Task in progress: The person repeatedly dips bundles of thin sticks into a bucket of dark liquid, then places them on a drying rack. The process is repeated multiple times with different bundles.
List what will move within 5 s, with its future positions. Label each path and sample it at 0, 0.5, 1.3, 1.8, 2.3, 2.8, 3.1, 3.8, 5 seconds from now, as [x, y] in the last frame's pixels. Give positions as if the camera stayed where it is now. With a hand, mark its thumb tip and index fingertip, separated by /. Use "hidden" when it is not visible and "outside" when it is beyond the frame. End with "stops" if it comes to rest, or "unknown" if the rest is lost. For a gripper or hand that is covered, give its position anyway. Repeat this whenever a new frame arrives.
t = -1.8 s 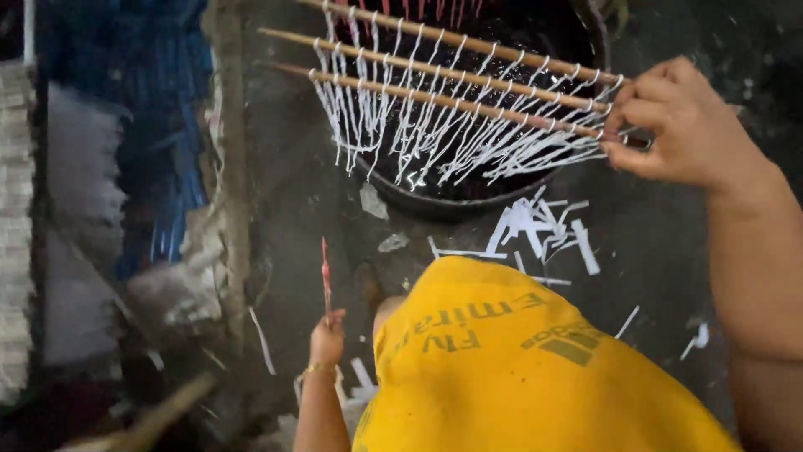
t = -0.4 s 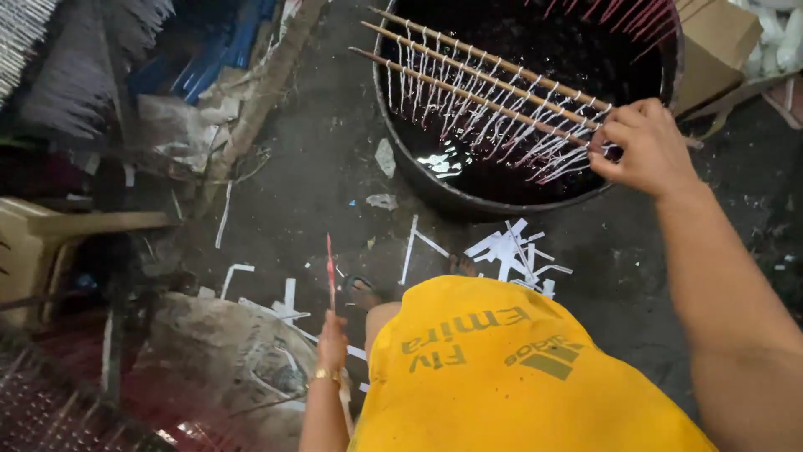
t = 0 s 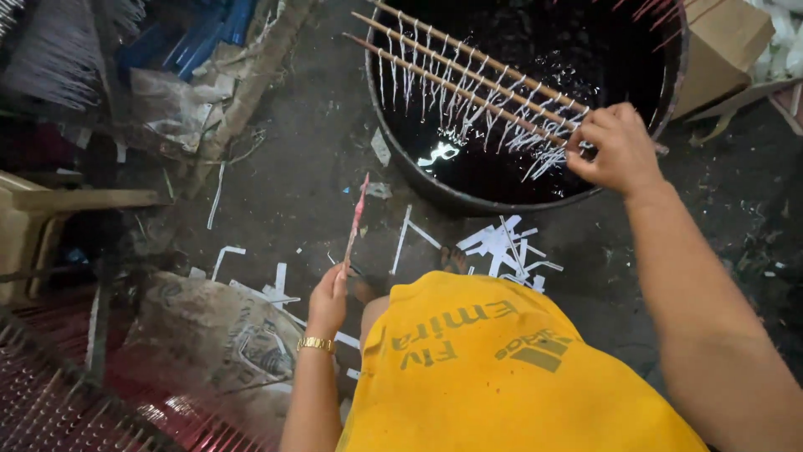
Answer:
three wooden rods with hanging wicks: [477, 83] [472, 81] [470, 83] [471, 83] [475, 85] [476, 85] [475, 85] [476, 89] [530, 19]
red-tipped wooden stick: [355, 226] [349, 311] [350, 312] [351, 310] [354, 317] [353, 321] [351, 322] [348, 301] [517, 128]
left hand: [341, 272]/[350, 267] [339, 339]/[340, 339] [339, 348]/[345, 347] [344, 345]/[345, 347] [344, 354]/[348, 354] [343, 360]/[351, 358] [343, 361]/[349, 360] [339, 345]/[351, 341] [469, 185]/[472, 165]
right hand: [571, 155]/[575, 150] [558, 156]/[561, 152] [550, 156]/[554, 155] [546, 158]/[551, 155] [544, 156]/[549, 155] [544, 151]/[547, 150] [542, 151]/[546, 152] [536, 152]/[540, 151] [685, 108]/[699, 93]

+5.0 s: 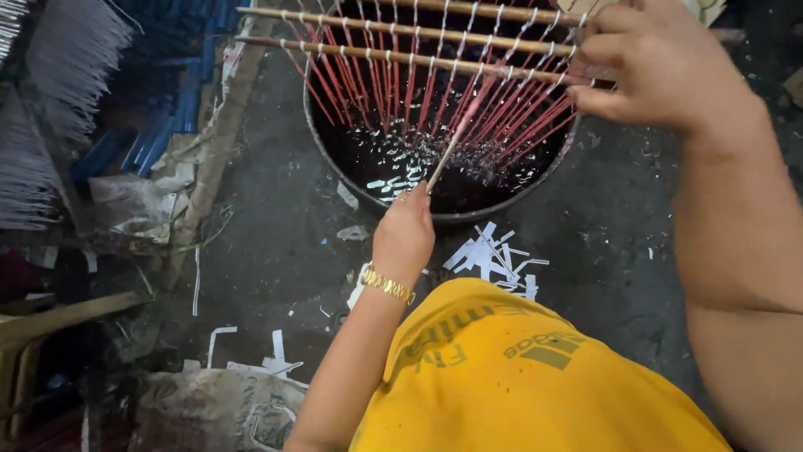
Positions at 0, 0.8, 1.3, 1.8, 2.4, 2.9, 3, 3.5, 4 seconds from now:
three wooden rods with hanging wicks: [433, 50] [462, 32] [469, 16] [466, 19] [462, 22] [457, 14] [457, 13] [471, 9] outside
red-tipped wooden stick: [453, 142] [376, 168] [379, 187] [387, 178] [343, 114] [325, 103] [331, 100] [263, 189] [324, 350]
left hand: [425, 202]/[424, 183] [361, 248]/[359, 230] [363, 248]/[368, 244] [363, 260]/[362, 242] [330, 221]/[321, 196] [319, 212]/[307, 187] [323, 212]/[312, 187] [279, 264]/[283, 251] [334, 381]/[341, 381]
right hand: [581, 90]/[587, 76] [616, 66]/[631, 45] [631, 52]/[650, 34] unknown

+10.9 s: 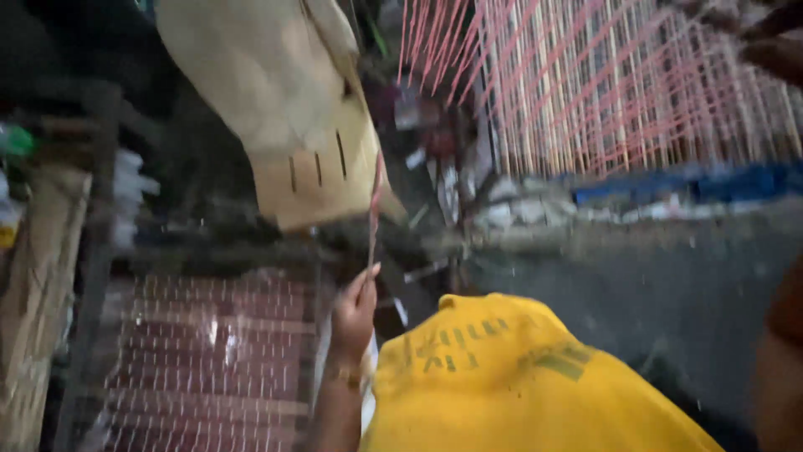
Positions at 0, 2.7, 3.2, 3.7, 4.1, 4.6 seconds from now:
red-tipped wooden stick: [374, 211] hidden [363, 101] [446, 116] [570, 234] [658, 224]

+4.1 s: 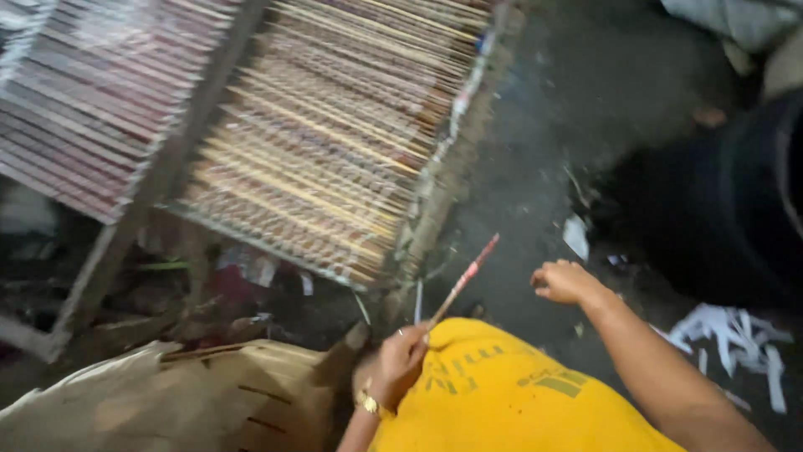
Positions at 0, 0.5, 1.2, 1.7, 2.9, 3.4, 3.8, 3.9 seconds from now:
red-tipped wooden stick: [462, 281] [489, 204] [403, 85] [407, 39] [423, 33] [423, 37] [425, 45] [425, 47]
left hand: [423, 337]/[430, 325] [453, 257]/[459, 246] [406, 136]/[407, 128] [436, 75]/[429, 74] [453, 69]/[447, 62] [453, 75]/[446, 70] [454, 80]/[445, 78] [455, 82]/[446, 79]
right hand: [535, 289]/[531, 284] [547, 253]/[542, 248] [498, 4]/[500, 9] [472, 7]/[457, 2] [475, 4]/outside outside outside outside

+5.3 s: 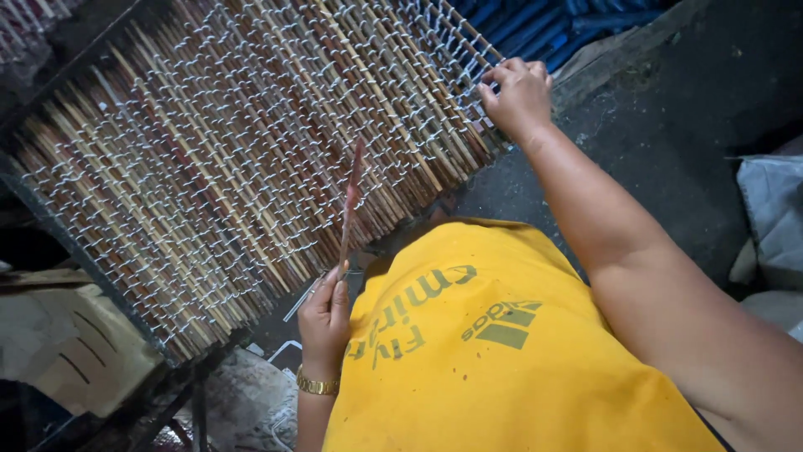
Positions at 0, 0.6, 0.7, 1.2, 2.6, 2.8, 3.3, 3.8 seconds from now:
red-tipped wooden stick: [351, 205] [344, 211] [335, 213] [268, 171] [348, 420] outside outside outside
three wooden rods with hanging wicks: [445, 35] [432, 20] [434, 13] outside outside outside outside outside
left hand: [343, 287]/[344, 266] [337, 292]/[340, 271] [328, 293]/[332, 271] [257, 265]/[269, 242] outside/[376, 430] outside outside outside
right hand: [477, 85]/[484, 82] [467, 89]/[478, 87] [471, 85]/[483, 81] [554, 52]/[568, 35] outside outside outside outside

